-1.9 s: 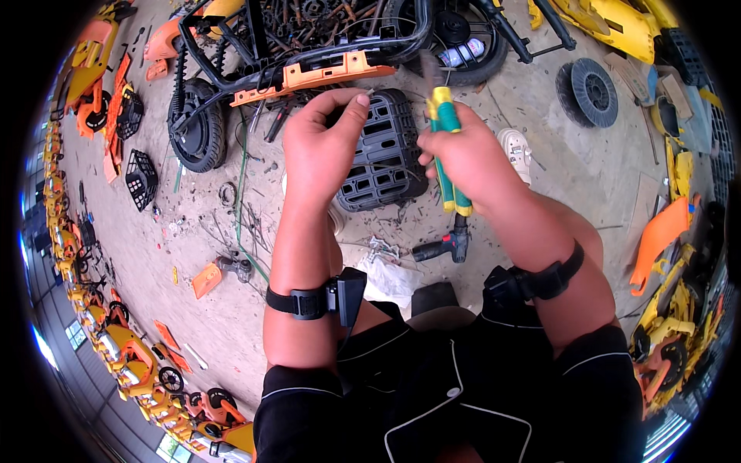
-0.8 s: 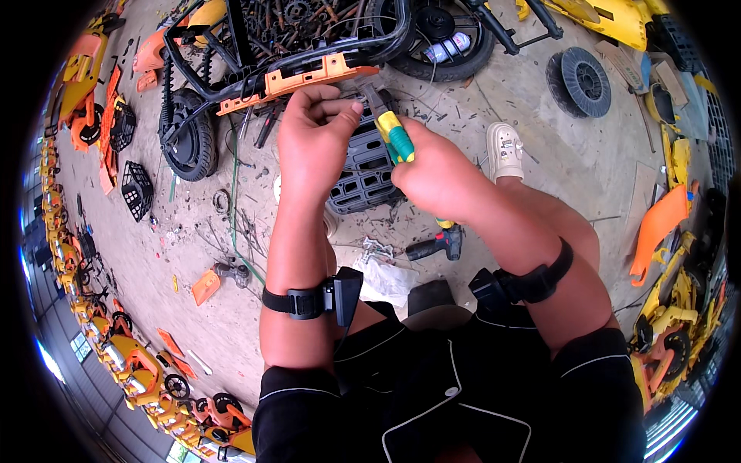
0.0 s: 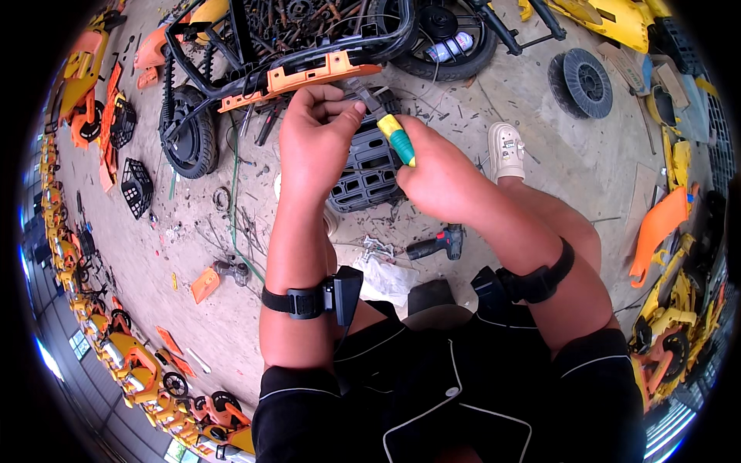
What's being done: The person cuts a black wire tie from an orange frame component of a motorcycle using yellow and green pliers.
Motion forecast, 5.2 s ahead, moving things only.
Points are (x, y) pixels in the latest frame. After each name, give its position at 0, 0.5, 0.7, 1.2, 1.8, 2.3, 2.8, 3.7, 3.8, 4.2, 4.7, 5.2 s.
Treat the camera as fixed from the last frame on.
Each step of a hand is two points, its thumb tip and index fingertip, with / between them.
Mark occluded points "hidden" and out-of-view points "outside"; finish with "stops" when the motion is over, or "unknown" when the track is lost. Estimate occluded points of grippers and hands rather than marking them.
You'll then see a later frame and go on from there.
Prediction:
yellow and green pliers: (403, 147) (403, 145) (405, 138) (412, 130) (408, 133) (407, 134) (432, 121) (399, 141) stops
thin black wire: (358, 100) (355, 97) (356, 91) (354, 86) (348, 86) (347, 85) (338, 79) (355, 91) stops
left hand: (360, 106)/(342, 96) (356, 103)/(341, 95) (356, 98)/(350, 96) (347, 94)/(348, 96) (341, 92)/(342, 93) (340, 93)/(341, 94) (332, 88)/(333, 91) (351, 96)/(351, 96) stops
right hand: (407, 168)/(398, 120) (401, 167)/(395, 125) (394, 162)/(390, 121) (395, 146)/(401, 112) (392, 148)/(399, 113) (393, 147)/(400, 112) (415, 129)/(420, 105) (400, 163)/(391, 114) (399, 164)/(390, 111) (401, 163)/(392, 108) (397, 160)/(396, 111) (391, 161)/(394, 124)

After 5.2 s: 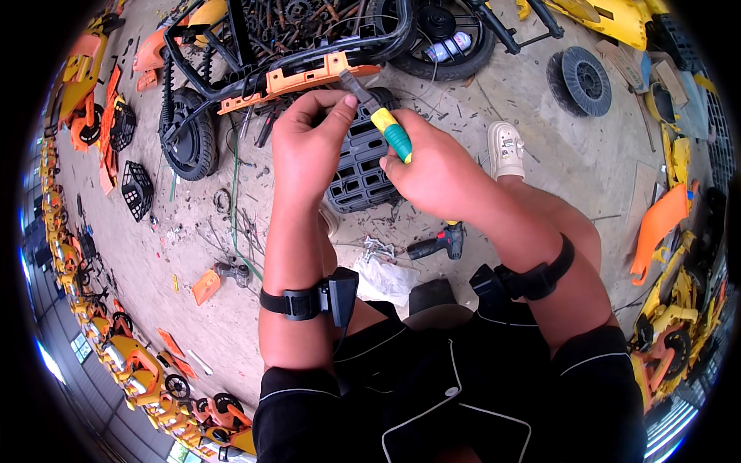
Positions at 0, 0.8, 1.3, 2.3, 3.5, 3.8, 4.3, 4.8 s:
yellow and green pliers: (398, 142) (392, 149) (418, 126) (408, 140) (400, 145) (401, 141) (416, 123) (414, 125)
thin black wire: (354, 95) (349, 99) (346, 90) (355, 91) (350, 100) (350, 98) (350, 83) (343, 82)
left hand: (351, 99)/(352, 100) (346, 103)/(346, 103) (342, 98)/(343, 97) (351, 102)/(348, 85) (352, 107)/(336, 97) (351, 103)/(339, 95) (343, 95)/(344, 97) (335, 90)/(335, 92)
right hand: (391, 161)/(394, 124) (385, 163)/(392, 134) (404, 140)/(408, 117) (404, 164)/(392, 137) (405, 167)/(396, 115) (400, 161)/(396, 120) (400, 140)/(400, 107) (398, 137)/(398, 116)

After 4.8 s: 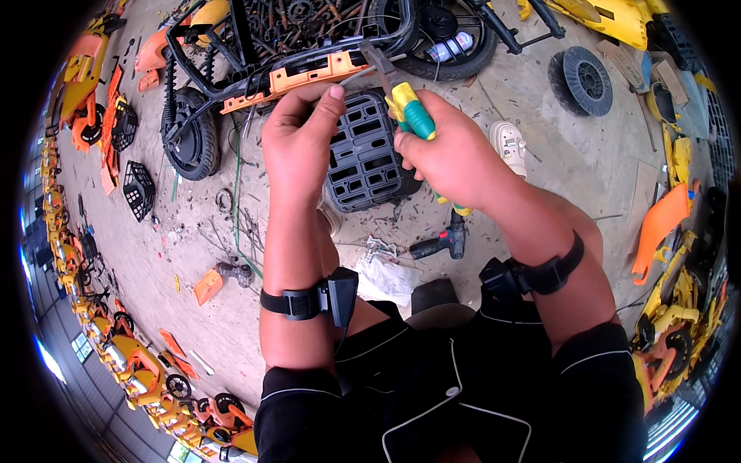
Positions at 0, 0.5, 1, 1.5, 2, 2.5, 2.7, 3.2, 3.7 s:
yellow and green pliers: (417, 124) (411, 129) (418, 125) (436, 124) (433, 126) (408, 137) (408, 137) (401, 141) (402, 142)
thin black wire: (346, 81) (337, 85) (339, 80) (351, 79) (359, 79) (360, 85) (357, 83) (360, 92) hidden
left hand: (338, 89)/(338, 91) (328, 90)/(330, 94) (330, 89)/(331, 92) (339, 91)/(340, 91) (349, 91)/(349, 92) (350, 93)/(350, 97) (349, 92)/(349, 96) (357, 96)/(357, 95) unknown
right hand: (401, 136)/(401, 115) (395, 140)/(393, 119) (404, 138)/(406, 118) (421, 120)/(417, 112) (417, 130)/(416, 119) (400, 158)/(391, 136) (401, 158)/(392, 136) (403, 165)/(393, 115) (408, 162)/(397, 114)

